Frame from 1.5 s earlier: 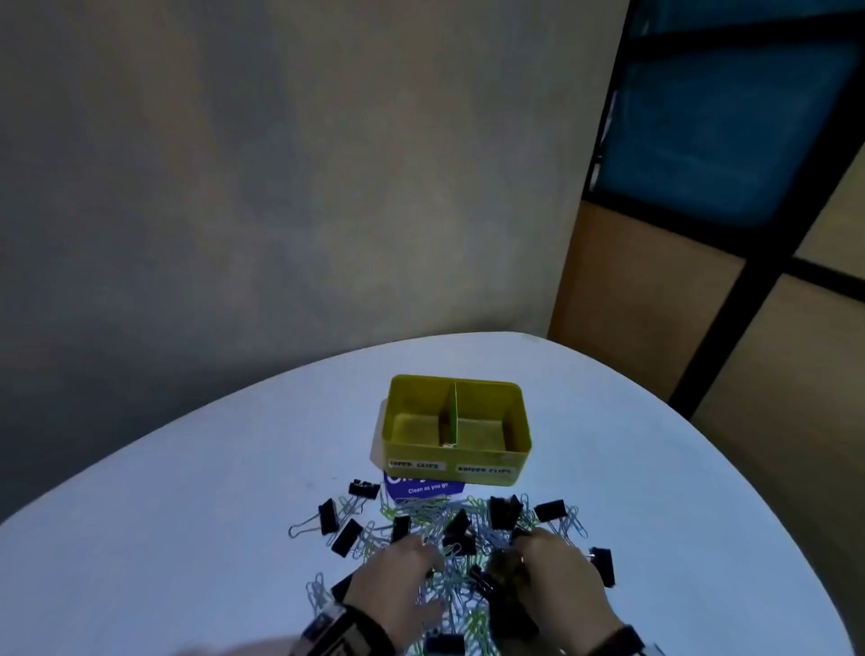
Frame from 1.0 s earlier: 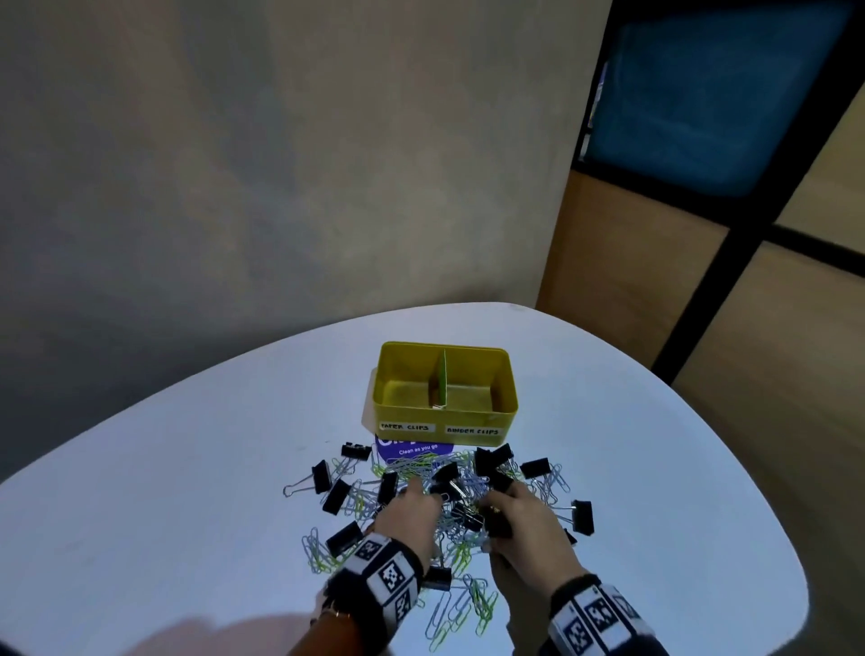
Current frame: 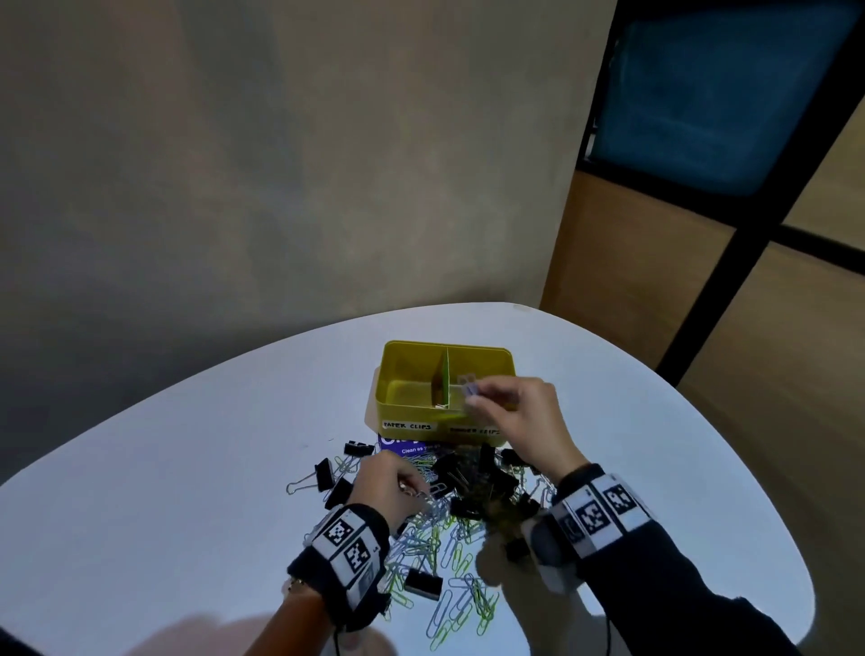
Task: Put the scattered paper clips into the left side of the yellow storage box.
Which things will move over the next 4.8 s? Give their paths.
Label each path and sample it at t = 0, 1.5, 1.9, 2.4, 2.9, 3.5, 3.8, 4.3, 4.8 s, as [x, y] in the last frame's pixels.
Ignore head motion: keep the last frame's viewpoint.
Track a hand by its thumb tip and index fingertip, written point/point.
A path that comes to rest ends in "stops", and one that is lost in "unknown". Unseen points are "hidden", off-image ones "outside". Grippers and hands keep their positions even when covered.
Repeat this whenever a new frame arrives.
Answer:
small bunch of paper clips: [469, 388] [403, 392] [403, 392] [403, 392] hidden hidden hidden hidden hidden
small bunch of paper clips: hidden hidden [361, 430] [406, 355] hidden hidden hidden hidden hidden
small bunch of paper clips: hidden hidden hidden [425, 455] [419, 362] hidden hidden hidden hidden
left hand: [426, 505]/[430, 501] [369, 462]/[379, 456] [334, 430]/[353, 434] [393, 366]/[391, 358] [376, 380]/[385, 377] [473, 542]/[466, 495] [407, 504]/[426, 487] [440, 556]/[407, 503] [399, 519]/[411, 522]
right hand: [467, 400]/[464, 390] [414, 487]/[412, 469] [405, 502]/[393, 482] [433, 453]/[429, 447] [426, 364]/[426, 352] [503, 529]/[493, 517] [529, 515]/[514, 507] [463, 539]/[457, 469] [464, 498]/[459, 487]

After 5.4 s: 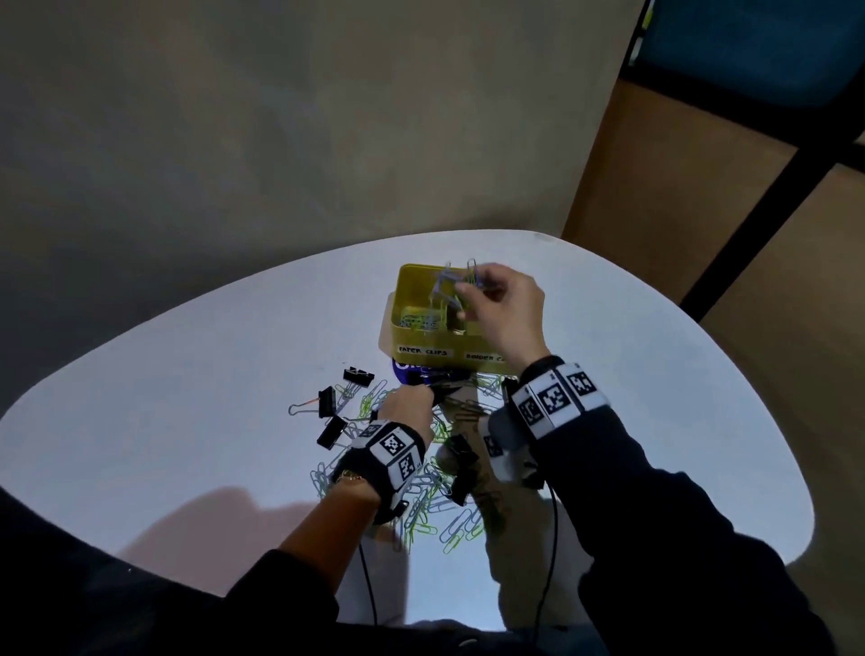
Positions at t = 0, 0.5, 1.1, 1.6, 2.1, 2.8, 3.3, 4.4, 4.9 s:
bunch of paper clips: [456, 285] [424, 313] hidden hidden hidden hidden hidden hidden hidden
bunch of paper clips: hidden hidden hidden hidden [491, 409] [471, 397] [416, 293] hidden hidden
small bunch of paper clips: hidden hidden hidden hidden hidden [508, 387] [452, 270] hidden hidden
black binder clip: hidden hidden [510, 389] [555, 399] [576, 382] stops
black binder clip: hidden hidden hidden hidden hidden hidden hidden [601, 461] [620, 453]
left hand: [416, 422]/[420, 412] [409, 359]/[415, 359] [497, 341]/[490, 343] [492, 428]/[495, 390] [477, 426]/[479, 386] [466, 409]/[456, 404] [425, 309]/[419, 302] [543, 496]/[545, 456] [552, 386]/[568, 368]
right hand: [460, 284]/[459, 278] [478, 293]/[456, 284] [506, 396]/[534, 397] [567, 403]/[565, 397] [513, 424]/[513, 395] [507, 391]/[508, 386] [437, 282]/[444, 276] [596, 488]/[612, 458] [626, 469]/[624, 445]

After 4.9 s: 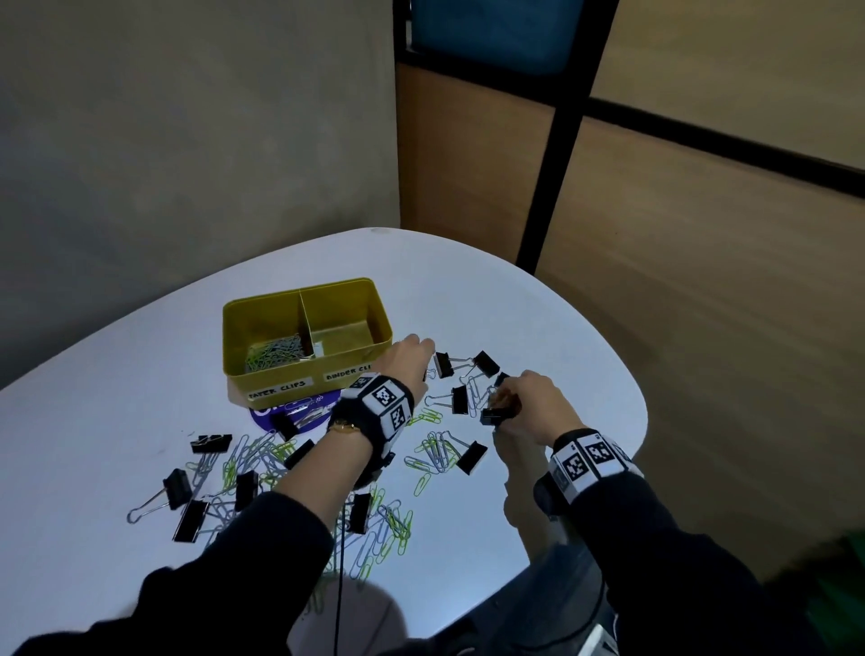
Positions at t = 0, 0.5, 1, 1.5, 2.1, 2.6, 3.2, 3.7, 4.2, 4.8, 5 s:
bunch of paper clips: hidden hidden hidden hidden hidden [357, 496] [349, 477] [325, 376] [257, 352] hidden hidden
bunch of paper clips: hidden hidden hidden hidden hidden [341, 530] [333, 493] [276, 477] [213, 312] hidden hidden
black binder clip: [359, 513] [359, 513] [339, 520] [317, 529] [388, 399] [397, 396] stops
left hand: [419, 377]/[429, 354] [390, 448]/[399, 425] [325, 495]/[338, 477] [280, 567]/[244, 536] [276, 549]/[241, 536] [338, 576]/[305, 507] [332, 511]/[314, 479] [299, 491]/[287, 478] [241, 323]/[222, 308] [267, 537]/[259, 495] [265, 530]/[256, 502]
right hand: [503, 427]/[497, 406] [422, 460]/[419, 446] [397, 445]/[364, 432] [309, 560]/[328, 506] [391, 415]/[391, 398] [361, 499]/[353, 446] [356, 503]/[338, 464] [318, 390]/[309, 383] [295, 312]/[293, 306] [298, 494]/[292, 458] [308, 480]/[307, 453]

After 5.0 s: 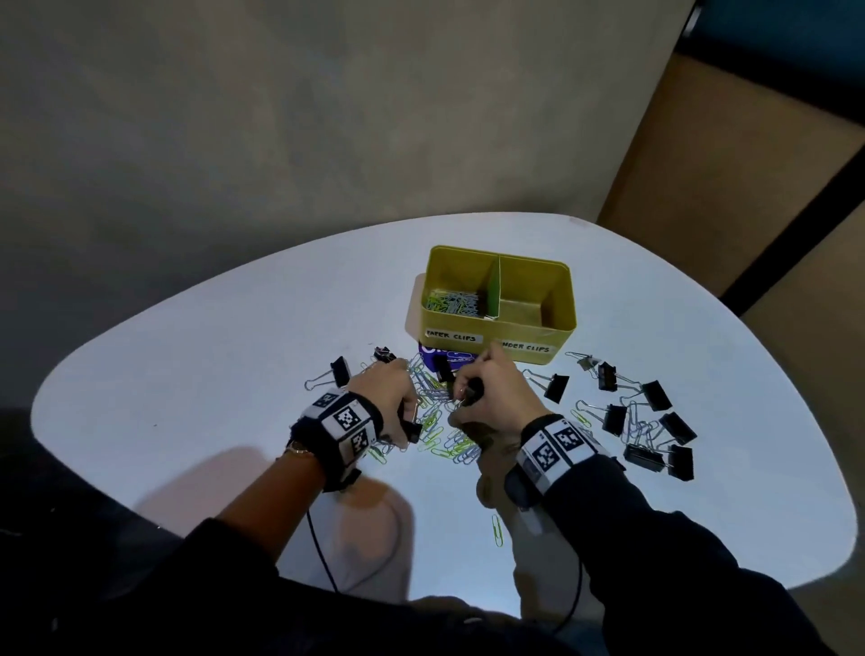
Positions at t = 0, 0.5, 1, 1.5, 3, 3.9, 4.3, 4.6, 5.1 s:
bunch of paper clips: hidden hidden [450, 446] [450, 446] [468, 262] [455, 299] hidden hidden hidden
black binder clip: [472, 390] [538, 386] stops
black binder clip: hidden hidden hidden [452, 384] [452, 384] [427, 395] [399, 352] [439, 370] [480, 389]
black binder clip: [409, 429] [380, 362] [388, 365] [376, 376] stops
left hand: [407, 448]/[406, 422] [387, 382]/[381, 364] [402, 372]/[394, 351] [443, 507]/[423, 422] [475, 271]/[457, 269] [423, 407]/[430, 398] [416, 358]/[407, 355] [451, 375]/[440, 364] [464, 445]/[460, 408]
right hand: [452, 425]/[459, 401] [426, 395]/[407, 357] [476, 425]/[456, 387] [503, 471]/[510, 406] [504, 392]/[488, 392] [498, 429]/[481, 426] [460, 392]/[451, 359] [466, 441]/[449, 409] [518, 472]/[526, 421]

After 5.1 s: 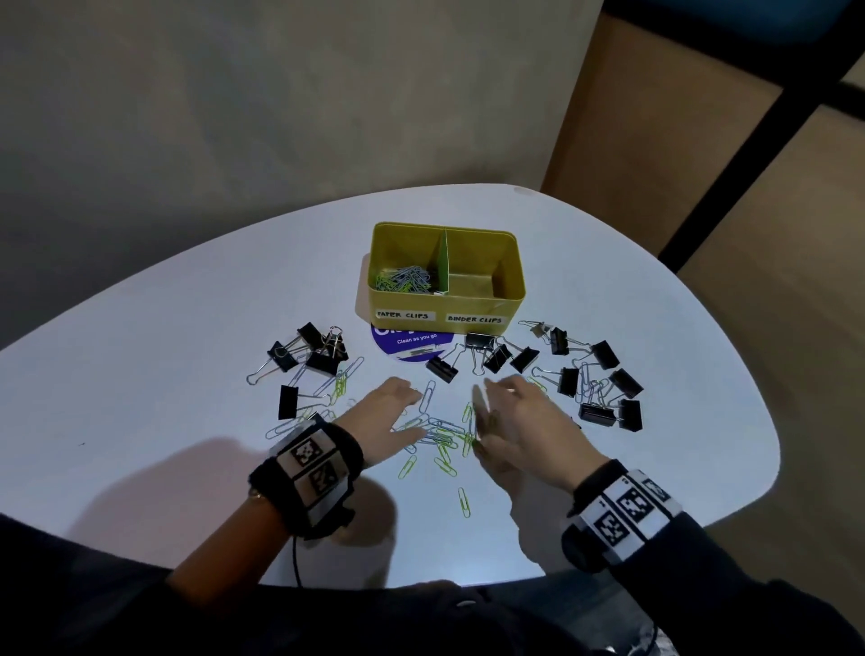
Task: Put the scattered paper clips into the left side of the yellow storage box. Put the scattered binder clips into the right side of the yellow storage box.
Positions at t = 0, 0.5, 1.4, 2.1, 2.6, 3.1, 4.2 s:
small bunch of paper clips: [447, 433] [441, 427] [422, 410] [419, 228] hidden hidden hidden
small bunch of paper clips: [427, 431] [421, 429] [404, 409] [397, 339] [415, 265] hidden hidden
left hand: [425, 424]/[419, 388] [418, 437]/[413, 391] [397, 416]/[398, 395] [393, 355]/[385, 355] [427, 276]/[413, 254] [452, 305]/[465, 298] [507, 379]/[532, 341]
right hand: [480, 444]/[484, 393] [453, 436]/[452, 398] [425, 419]/[419, 406] [417, 232]/[419, 229] [465, 360]/[458, 367] [531, 394]/[528, 388] [556, 400]/[555, 375]

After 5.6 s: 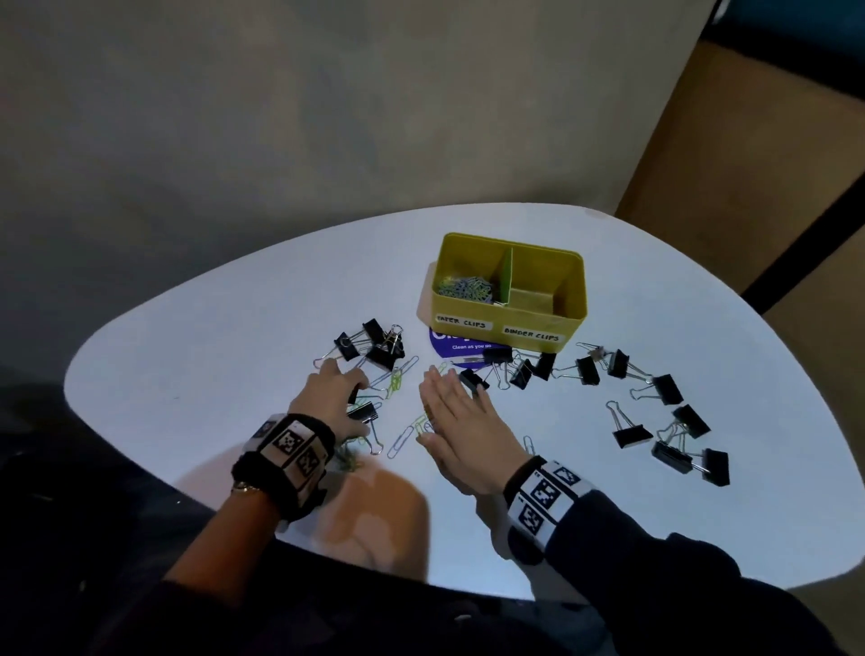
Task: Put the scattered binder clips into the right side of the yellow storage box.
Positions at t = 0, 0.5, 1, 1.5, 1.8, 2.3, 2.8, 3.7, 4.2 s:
black binder clip: [346, 346] [346, 346] [342, 346] [327, 337] stops
black binder clip: [381, 358] [381, 358] [381, 358] [381, 358] [380, 349] [372, 314] [363, 318] stops
black binder clip: [361, 413] [316, 374] [295, 362] [272, 348] [257, 339] [294, 355] stops
black binder clip: hidden [332, 367] [315, 356] [333, 355] stops
left hand: [362, 431]/[364, 392] [328, 391]/[329, 380] [334, 371]/[338, 355] [303, 357]/[309, 338] [262, 385]/[265, 338] [294, 430]/[275, 374] [383, 425]/[391, 376] [388, 440]/[396, 367] [408, 489]/[396, 415]
right hand: [423, 432]/[426, 381] [397, 412]/[397, 371] [388, 384]/[382, 369] [411, 407]/[391, 377] [399, 372]/[384, 338] [367, 324]/[373, 309] [427, 344]/[399, 328] [456, 382]/[431, 373] [513, 492]/[528, 423]

